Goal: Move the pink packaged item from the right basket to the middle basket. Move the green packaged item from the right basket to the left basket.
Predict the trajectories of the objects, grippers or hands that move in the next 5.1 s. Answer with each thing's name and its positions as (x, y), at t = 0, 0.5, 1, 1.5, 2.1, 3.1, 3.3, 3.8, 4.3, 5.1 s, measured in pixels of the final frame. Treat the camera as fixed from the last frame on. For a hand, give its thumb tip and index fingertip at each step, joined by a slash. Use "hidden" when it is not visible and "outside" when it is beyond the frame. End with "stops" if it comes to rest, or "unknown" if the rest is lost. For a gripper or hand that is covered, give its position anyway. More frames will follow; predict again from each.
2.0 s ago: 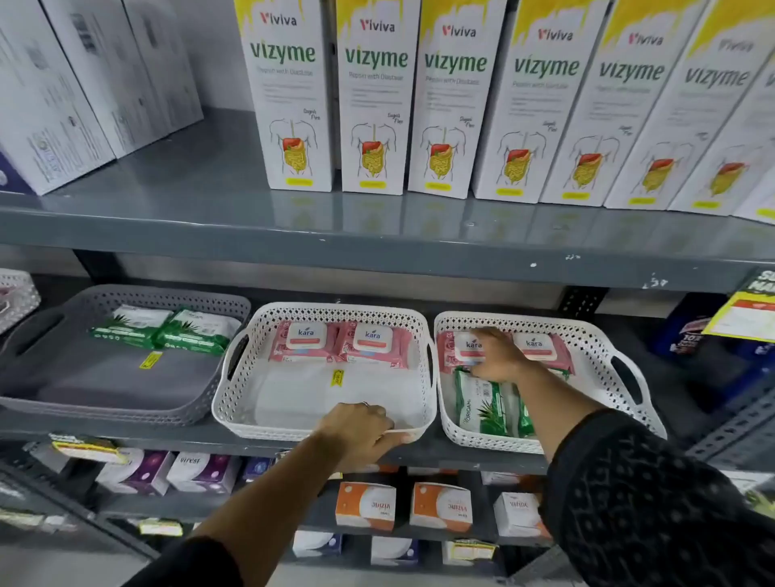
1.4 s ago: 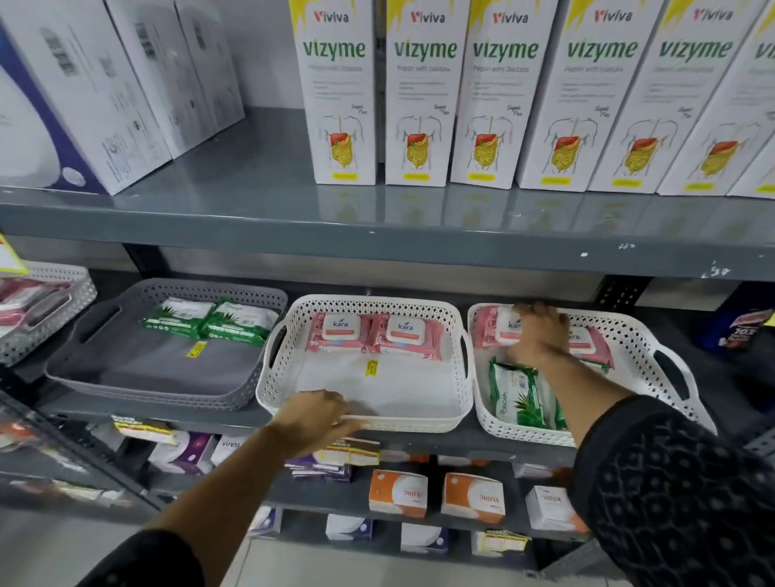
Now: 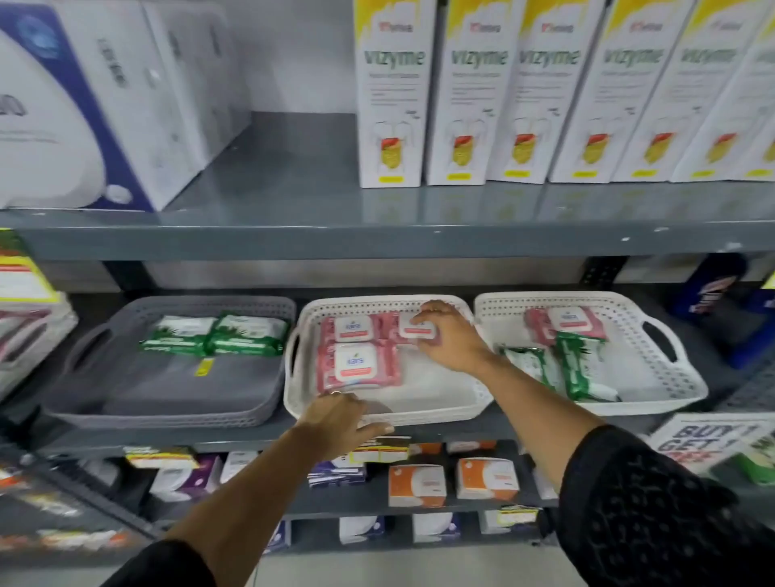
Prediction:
pink Kara wipes pack: (566, 323) (564, 323) (560, 322) (476, 306) (428, 353) (435, 361) stops
green aloe wipes pack: (528, 367) (528, 367) (528, 367) (528, 367) (528, 367) (528, 367) (531, 376) (525, 368) (509, 309) (230, 344)
left hand: (393, 424)/(392, 405) (422, 415)/(395, 412) (427, 412)/(400, 408) (417, 415)/(408, 409) (362, 417)/(359, 413) (460, 412)/(445, 406) (476, 409)/(464, 399) (477, 408)/(465, 404) (399, 414)/(407, 400) (147, 431)/(127, 427)
right hand: (419, 345)/(414, 322) (595, 335)/(577, 308) (573, 346)/(568, 309) (483, 337)/(493, 296) (440, 378)/(431, 329) (533, 350)/(507, 325) (574, 371)/(513, 350) (543, 388)/(527, 335) (517, 334)/(514, 287) (217, 371)/(227, 329)

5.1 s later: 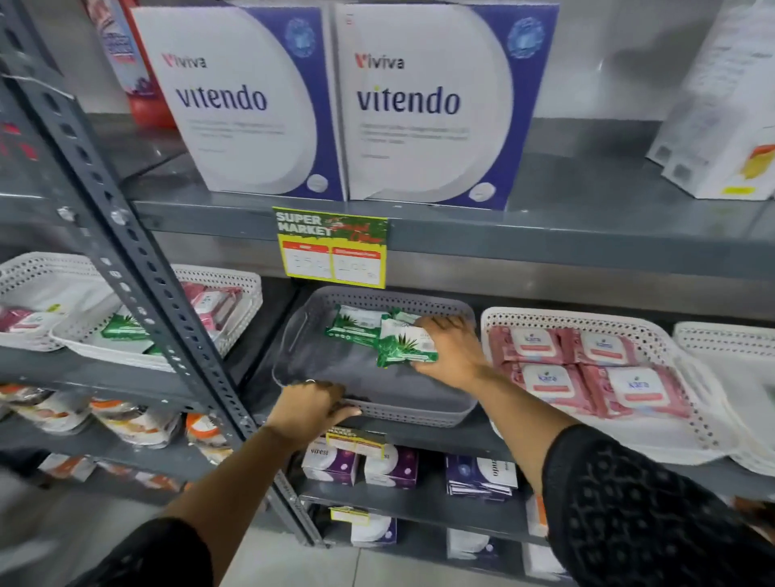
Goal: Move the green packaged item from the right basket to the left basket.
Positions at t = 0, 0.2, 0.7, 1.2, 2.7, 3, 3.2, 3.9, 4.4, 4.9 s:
green aloe wipes pack: (412, 341) (372, 342) (344, 355) (344, 341) (347, 347) stops
green aloe wipes pack: hidden hidden hidden hidden outside outside (686, 315) (419, 343) (413, 348) (412, 349)
left hand: (354, 415)/(334, 407) (331, 404)/(310, 394) (326, 404)/(304, 400) (325, 404)/(312, 398) (704, 456)/(692, 442) (665, 450)/(664, 442) (585, 443)/(588, 434) (362, 407)/(353, 401) (359, 404)/(347, 400) (346, 403)/(332, 403)
right hand: (412, 367)/(419, 326) (371, 366)/(375, 326) (349, 376)/(350, 335) (346, 375)/(349, 332) outside (756, 369)/outside (649, 345)/(686, 296) (431, 365)/(419, 320) (413, 379)/(415, 323) (403, 371)/(415, 318)

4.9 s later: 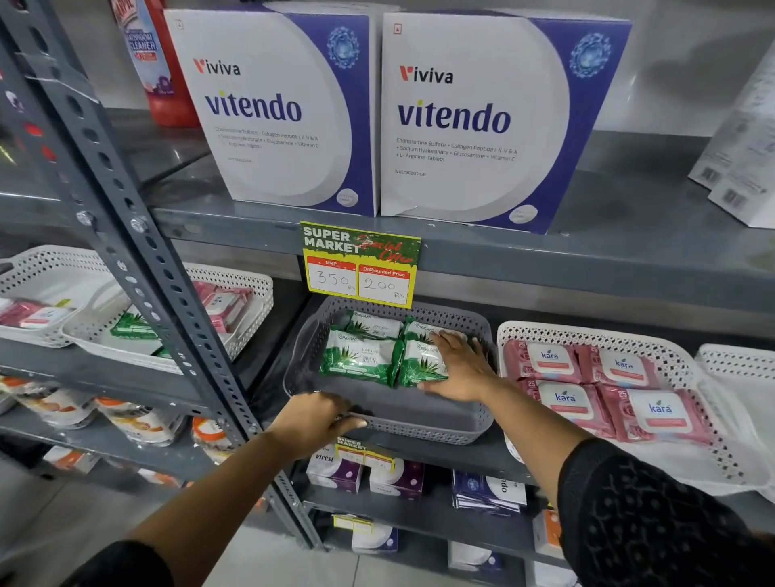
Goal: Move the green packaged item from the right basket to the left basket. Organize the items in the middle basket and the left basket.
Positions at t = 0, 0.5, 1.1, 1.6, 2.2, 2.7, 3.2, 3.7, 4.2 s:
green aloe wipes pack: (430, 364) (428, 375) (434, 380) stops
left hand: (360, 417)/(345, 416) (361, 416)/(345, 414) (346, 411)/(332, 411) (355, 415)/(337, 413) (350, 414)/(323, 411) (347, 418)/(324, 411) (347, 418)/(325, 407) (485, 433)/(458, 403) (551, 443)/(511, 418)
right hand: (418, 384)/(432, 329) (413, 383)/(426, 344) (354, 373)/(345, 346) (418, 349)/(431, 327) (405, 344)/(414, 319) (354, 346)/(365, 324) (347, 346)/(365, 324) (434, 353)/(446, 328) (554, 371)/(559, 343)

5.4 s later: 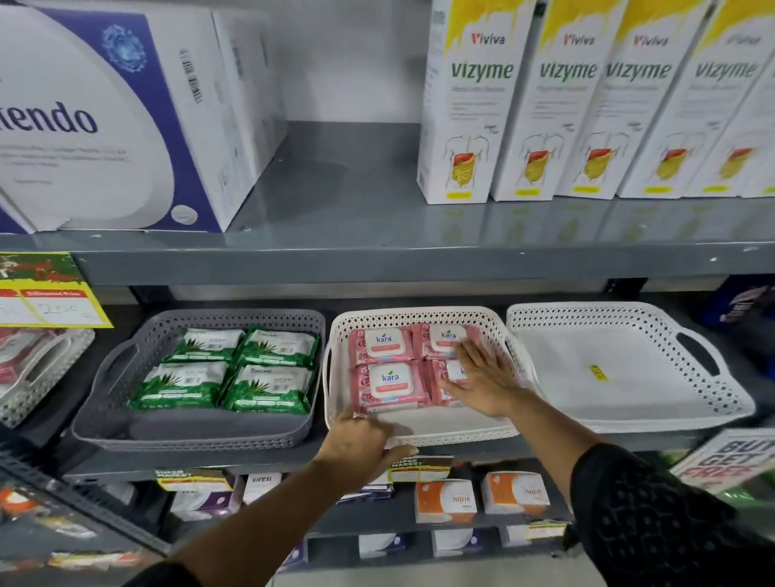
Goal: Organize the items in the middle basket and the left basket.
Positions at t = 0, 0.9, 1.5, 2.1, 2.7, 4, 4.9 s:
left hand: (415, 448)/(406, 428) (417, 439)/(403, 423) (406, 441)/(392, 420) (389, 441)/(366, 429) (400, 370)/(387, 341) (216, 374)/(222, 356) (199, 381)/(198, 356)
right hand: (440, 381)/(456, 339) (435, 346)/(437, 323) (419, 342)/(420, 319) (372, 362)/(380, 331) (452, 353)/(452, 329) (322, 350)/(317, 332) (243, 378)/(259, 349)

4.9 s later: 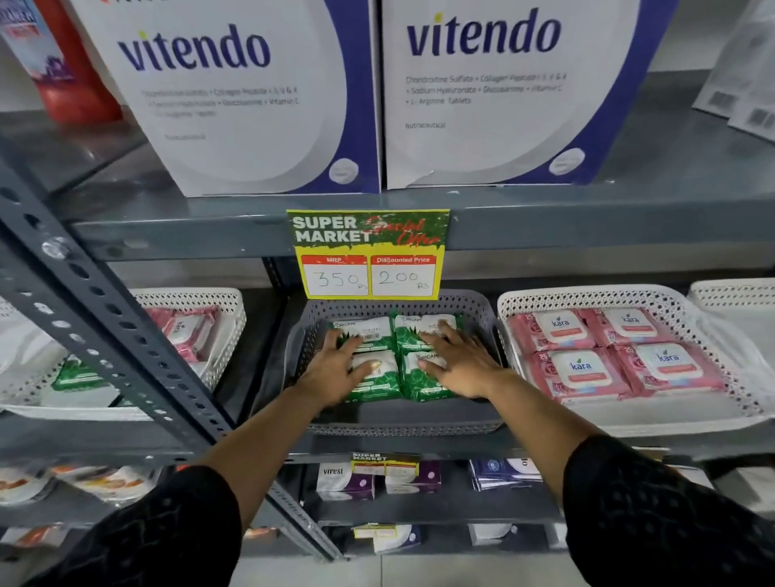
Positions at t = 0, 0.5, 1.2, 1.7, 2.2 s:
left hand: (374, 363)/(360, 338) (373, 365)/(370, 333) (375, 357)/(370, 325) (385, 358)/(383, 327) (489, 320)/(474, 298)
right hand: (419, 361)/(421, 331) (415, 359)/(416, 329) (416, 354)/(418, 322) (420, 357)/(425, 327) (587, 309)/(580, 299)

